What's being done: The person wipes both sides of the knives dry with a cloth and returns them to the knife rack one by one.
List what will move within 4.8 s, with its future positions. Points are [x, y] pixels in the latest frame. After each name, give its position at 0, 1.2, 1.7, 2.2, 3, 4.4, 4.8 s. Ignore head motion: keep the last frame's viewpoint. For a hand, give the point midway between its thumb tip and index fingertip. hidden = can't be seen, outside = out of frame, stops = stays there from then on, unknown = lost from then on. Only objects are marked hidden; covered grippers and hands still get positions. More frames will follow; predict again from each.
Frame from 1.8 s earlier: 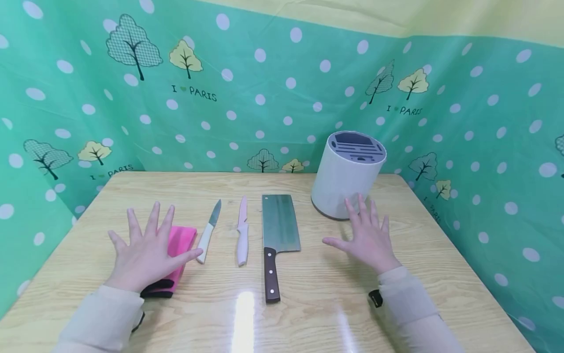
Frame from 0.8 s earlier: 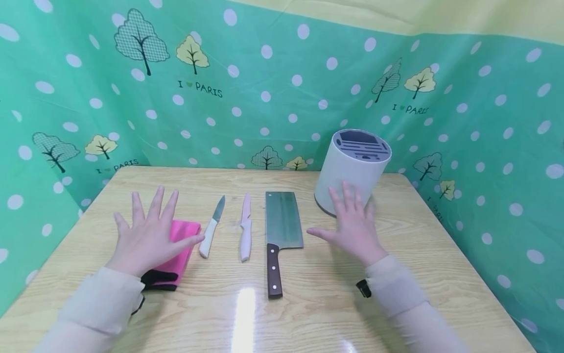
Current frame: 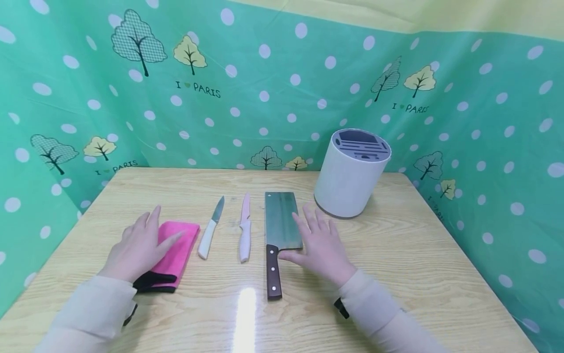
pink cloth with black trim: [172, 255] [172, 255] [172, 255] [173, 255] [172, 254] [174, 245] [179, 238]
cleaver with dark wooden handle: [281, 230] [281, 230] [281, 230] [282, 229] [286, 229] [295, 223] [295, 221]
left hand: [163, 220] [157, 235] [158, 234] [158, 236] [157, 246] [161, 229] [167, 222]
right hand: [283, 233] [269, 262] [266, 272] [264, 271] [278, 270] [302, 261] [303, 256]

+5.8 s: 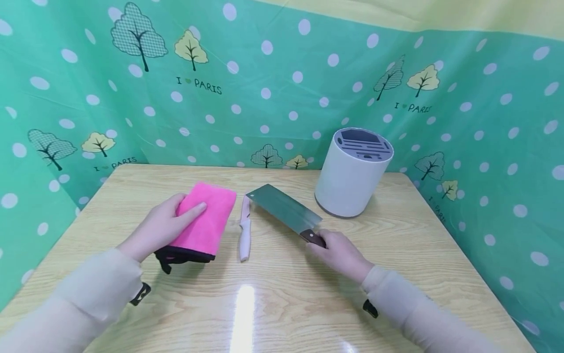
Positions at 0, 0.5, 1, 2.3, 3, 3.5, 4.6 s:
pink cloth with black trim: [202, 223] [231, 221] [256, 222] [264, 237] [261, 236] [249, 234] [223, 227]
cleaver with dark wooden handle: [289, 214] [287, 214] [287, 224] [245, 229] [243, 230] [269, 243] [263, 239]
left hand: [196, 205] [227, 198] [253, 201] [259, 211] [253, 207] [242, 214] [214, 215]
right hand: [308, 247] [308, 252] [298, 255] [286, 268] [288, 269] [289, 272] [296, 276]

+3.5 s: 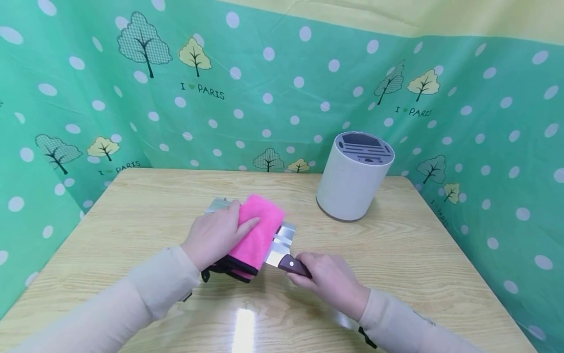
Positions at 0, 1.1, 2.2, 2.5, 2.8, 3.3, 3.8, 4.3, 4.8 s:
pink cloth with black trim: [251, 236] [225, 230] [224, 229] [230, 231] [234, 233] [242, 237] [250, 239] [256, 242] [263, 246]
cleaver with dark wooden handle: [271, 245] [265, 242] [267, 241] [265, 241] [265, 243] [269, 245] [274, 247] [278, 250] [255, 241]
left hand: [245, 217] [216, 218] [213, 219] [218, 220] [223, 220] [231, 215] [239, 223] [246, 227] [254, 231]

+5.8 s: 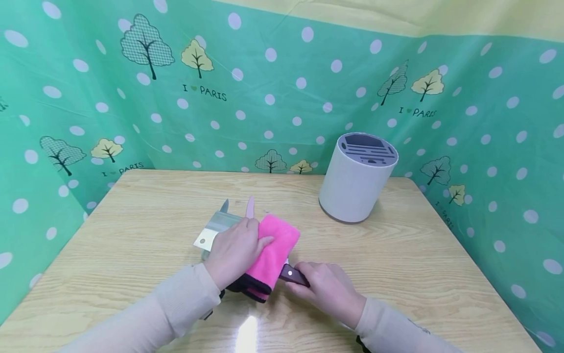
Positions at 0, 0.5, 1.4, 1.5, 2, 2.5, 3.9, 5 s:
pink cloth with black trim: [269, 254] [260, 248] [243, 242] [240, 241] [233, 239] [224, 233] [205, 222] [220, 228]
cleaver with dark wooden handle: [254, 245] [281, 255] [269, 251] [268, 250] [269, 251] [271, 248] [283, 229] [272, 228]
left hand: [259, 241] [251, 236] [233, 225] [231, 225] [222, 226] [211, 221] [187, 202] [195, 197]
right hand: [291, 285] [294, 285] [299, 287] [299, 286] [300, 288] [306, 286] [316, 273] [309, 275]

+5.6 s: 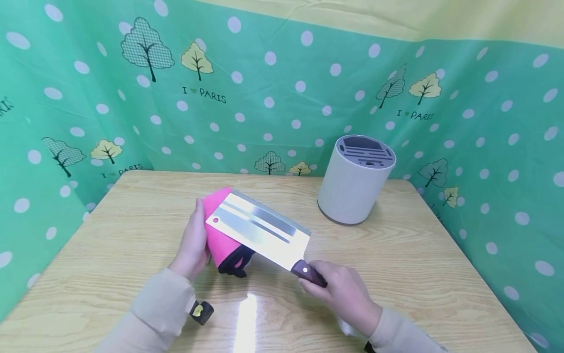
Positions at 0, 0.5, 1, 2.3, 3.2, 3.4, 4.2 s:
pink cloth with black trim: [223, 239] [223, 243] [222, 243] [237, 253] [247, 263] [248, 266] [248, 267]
cleaver with dark wooden handle: [265, 232] [264, 235] [262, 234] [253, 228] [247, 227] stops
left hand: [204, 197] [203, 201] [204, 204] [218, 207] [234, 218] [236, 216] [236, 211]
right hand: [302, 280] [300, 282] [296, 282] [284, 272] [278, 272] [274, 263] [278, 275]

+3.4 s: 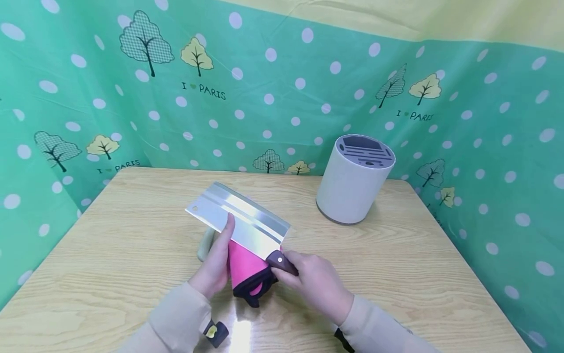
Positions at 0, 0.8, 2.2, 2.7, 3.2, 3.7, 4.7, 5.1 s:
pink cloth with black trim: [247, 264] [247, 265] [237, 254] [235, 250] [228, 246] [222, 242] [225, 237] [232, 243]
cleaver with dark wooden handle: [244, 224] [243, 223] [251, 227] [257, 230] [261, 232] [263, 233] [263, 231] [262, 228]
left hand: [235, 213] [235, 208] [221, 207] [217, 206] [212, 205] [207, 207] [216, 220] [224, 223]
right hand: [273, 262] [277, 274] [285, 278] [290, 280] [294, 282] [297, 283] [296, 280] [293, 279]

